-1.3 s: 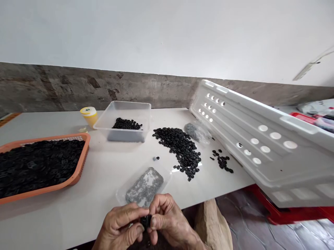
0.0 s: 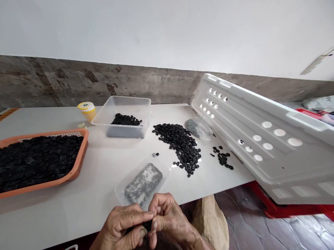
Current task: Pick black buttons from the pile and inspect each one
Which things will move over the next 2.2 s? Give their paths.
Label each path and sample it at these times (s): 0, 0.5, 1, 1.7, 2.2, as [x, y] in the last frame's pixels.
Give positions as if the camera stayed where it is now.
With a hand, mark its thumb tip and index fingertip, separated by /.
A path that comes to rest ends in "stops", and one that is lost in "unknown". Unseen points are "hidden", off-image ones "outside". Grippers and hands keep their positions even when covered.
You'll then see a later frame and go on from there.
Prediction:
black button: [148, 226] [146, 220] [147, 217] [150, 220] [149, 211]
left hand: [145, 229]/[156, 215] [143, 226]/[156, 209] [143, 221]/[152, 207] [146, 227]/[155, 208] [145, 215]/[153, 201]
right hand: [152, 223]/[150, 216] [153, 220]/[149, 212] [155, 219]/[149, 211] [157, 221]/[150, 215] [160, 209]/[153, 199]

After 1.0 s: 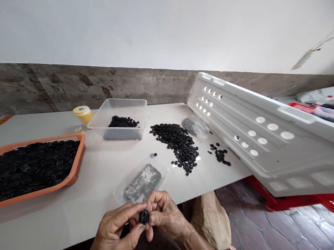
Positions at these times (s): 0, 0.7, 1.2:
right hand: [151, 217]/[147, 210] [153, 219]/[147, 214] [156, 208]/[150, 199]

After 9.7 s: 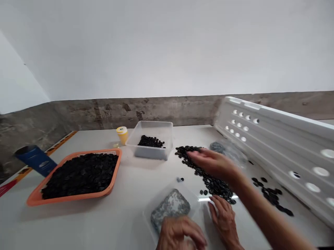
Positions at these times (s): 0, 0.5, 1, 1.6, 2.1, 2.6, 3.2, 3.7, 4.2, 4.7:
black button: hidden hidden hidden [205, 209] [197, 213] [172, 209] [171, 208] [178, 207] [175, 210] [176, 212]
right hand: [203, 149]/[190, 153] [226, 208]/[219, 204] [200, 195]/[201, 195] [207, 208]/[198, 203] [200, 213]/[189, 206] [175, 211]/[170, 214] [175, 210]/[171, 212] [181, 207]/[174, 203] [177, 211]/[174, 216] [179, 209]/[177, 214]

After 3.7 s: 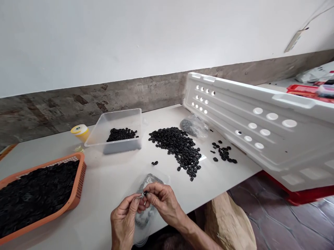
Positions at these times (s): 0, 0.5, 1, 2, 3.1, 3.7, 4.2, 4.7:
black button: [145, 194] [143, 197] [143, 199] [144, 204] [145, 204] [149, 198] [181, 194] [190, 191]
left hand: [138, 197]/[139, 195] [142, 201]/[141, 198] [137, 197]/[137, 196] [144, 209]/[144, 208] [145, 208]/[145, 207] [144, 205]/[146, 203] [163, 151]/[160, 152] [163, 149]/[160, 147]
right hand: [147, 193]/[142, 191] [145, 197]/[142, 204] [149, 194]/[149, 198] [146, 200]/[146, 205] [148, 201]/[145, 208] [151, 198]/[149, 202] [183, 191]/[179, 196] [192, 188]/[188, 193]

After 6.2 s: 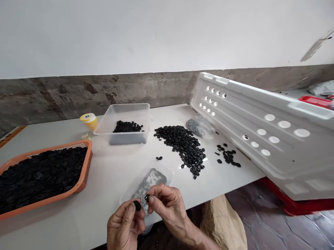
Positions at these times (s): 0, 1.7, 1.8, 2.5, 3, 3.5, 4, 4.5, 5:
black button: [147, 199] [146, 209] [147, 209] [151, 217] [152, 219] [155, 220] [158, 220] stops
black button: [137, 206] [144, 211] [145, 212] [148, 217] [149, 220] [152, 221] [157, 221] stops
right hand: [147, 198]/[144, 199] [149, 208]/[144, 204] [150, 210]/[143, 205] [154, 215]/[151, 214] [155, 220]/[149, 211] [156, 222]/[151, 216] [162, 222]/[157, 217] [162, 221]/[157, 216] [162, 219]/[157, 213]

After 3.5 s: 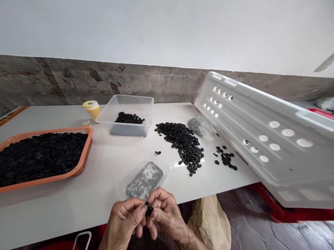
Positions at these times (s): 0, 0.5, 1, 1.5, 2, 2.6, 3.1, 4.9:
black button: [150, 208] [154, 209] [155, 208] [154, 208] [154, 207] [150, 207] [153, 208] [152, 220]
black button: [148, 209] [152, 210] [153, 208] [152, 208] [152, 207] [149, 207] [152, 209] [151, 220]
left hand: [147, 203]/[147, 216] [152, 205]/[153, 220] [153, 205]/[151, 224] [152, 204]/[150, 221] [153, 204]/[153, 219] [148, 201]/[148, 215] [150, 205]/[148, 205] [145, 227]/[149, 211]
right hand: [152, 210]/[148, 204] [158, 210]/[152, 206] [158, 210]/[153, 205] [158, 208]/[153, 202] [158, 206]/[152, 202] [155, 205]/[145, 200] [157, 215]/[148, 203] [156, 227]/[152, 212]

